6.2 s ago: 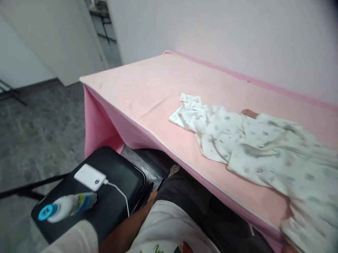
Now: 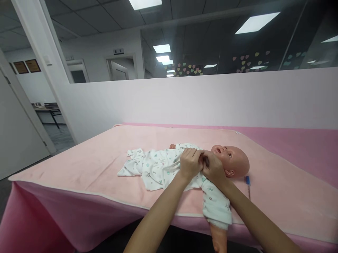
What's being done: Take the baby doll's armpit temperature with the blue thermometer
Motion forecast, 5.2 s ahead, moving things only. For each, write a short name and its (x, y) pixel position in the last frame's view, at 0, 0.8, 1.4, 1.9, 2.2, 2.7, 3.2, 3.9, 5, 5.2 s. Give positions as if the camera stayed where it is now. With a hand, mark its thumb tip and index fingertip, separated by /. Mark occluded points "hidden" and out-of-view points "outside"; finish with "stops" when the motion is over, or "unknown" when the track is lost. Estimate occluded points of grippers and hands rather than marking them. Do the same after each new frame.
left hand: (200, 154)/(203, 155) (192, 158)/(192, 160) (193, 158)/(193, 159) (191, 157)/(191, 159) (192, 158)/(191, 159) (192, 163)/(193, 162) (192, 159)/(194, 158) (192, 160)/(194, 160) (178, 164)/(180, 165) (180, 166)/(181, 165)
right hand: (205, 158)/(200, 155) (209, 157)/(204, 154) (199, 162)/(196, 159) (199, 159)/(197, 160) (199, 159)/(196, 160) (198, 160)/(196, 160) (196, 161)/(194, 160) (197, 160)/(195, 160) stops

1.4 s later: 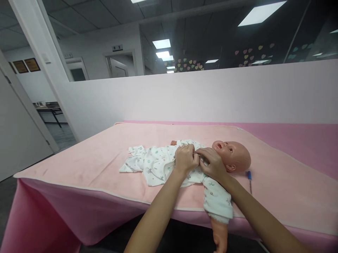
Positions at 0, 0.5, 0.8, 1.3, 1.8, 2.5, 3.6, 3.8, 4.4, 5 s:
left hand: (194, 155)/(194, 155) (192, 154)/(192, 155) (192, 154)/(191, 155) (193, 159)/(194, 158) (192, 155)/(194, 155) (193, 156)/(195, 156) (178, 161)/(181, 161) (181, 163)/(182, 161) (173, 161)/(177, 156) (205, 154)/(206, 151)
right hand: (200, 158)/(196, 155) (199, 155)/(197, 156) (200, 155)/(197, 156) (199, 156)/(197, 157) (196, 158)/(195, 156) (197, 156)/(196, 157) (199, 156)/(198, 157) (199, 156)/(198, 157) (200, 158)/(198, 158) (246, 187)/(244, 186)

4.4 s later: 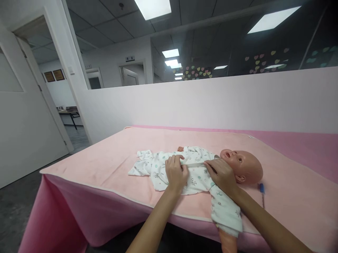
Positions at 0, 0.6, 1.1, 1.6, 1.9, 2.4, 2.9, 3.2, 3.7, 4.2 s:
blue thermometer: (263, 196) (263, 196) (282, 194) hidden hidden hidden hidden hidden hidden hidden
left hand: (180, 166)/(184, 161) (213, 161)/(214, 158) unknown
right hand: (208, 165)/(205, 165) (258, 199)/(256, 198) (299, 213)/(294, 208) (206, 149)/(201, 152) (202, 147)/(197, 146) (200, 146)/(196, 142) (204, 144)/(203, 141) (203, 144)/(200, 142) (205, 144)/(204, 137) (202, 145)/(198, 141)

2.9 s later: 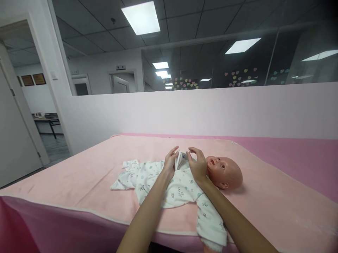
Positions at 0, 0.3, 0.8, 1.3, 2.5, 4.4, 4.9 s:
left hand: (180, 153)/(178, 147) (181, 154)/(180, 148) (181, 153)/(180, 147) (179, 153)/(179, 148) (177, 154)/(177, 154) (176, 155)/(173, 162) (176, 156)/(173, 162)
right hand: (190, 153)/(189, 150) (189, 153)/(186, 151) (191, 153)/(190, 146) (188, 154)/(184, 150) (193, 162)/(188, 161) unknown

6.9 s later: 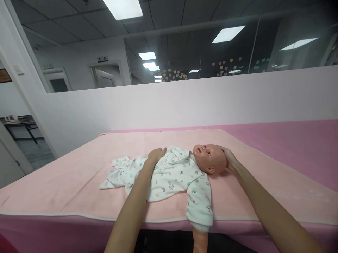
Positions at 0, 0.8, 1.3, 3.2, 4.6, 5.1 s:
blue thermometer: hidden hidden hidden (187, 146) (220, 183) (224, 186)
left hand: (166, 149)/(164, 155) (166, 148)/(164, 155) (166, 149)/(164, 154) (173, 141)/(176, 144) (189, 155)/(190, 155) (184, 150)/(185, 148)
right hand: (216, 147)/(210, 147) (211, 149)/(205, 151) (214, 147)/(207, 148) (195, 146)/(196, 154) (232, 188)/(230, 192) (177, 159)/(177, 162)

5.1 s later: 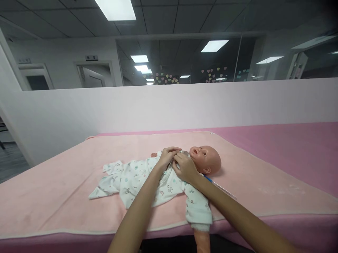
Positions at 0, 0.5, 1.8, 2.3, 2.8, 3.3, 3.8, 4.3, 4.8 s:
right hand: (174, 162)/(174, 164) (183, 164)/(178, 163) (185, 157)/(178, 156) (183, 159)/(175, 156) (183, 160)/(176, 157) (183, 160)/(177, 160) (183, 160)/(177, 160) (184, 160)/(177, 158) (184, 160)/(178, 155)

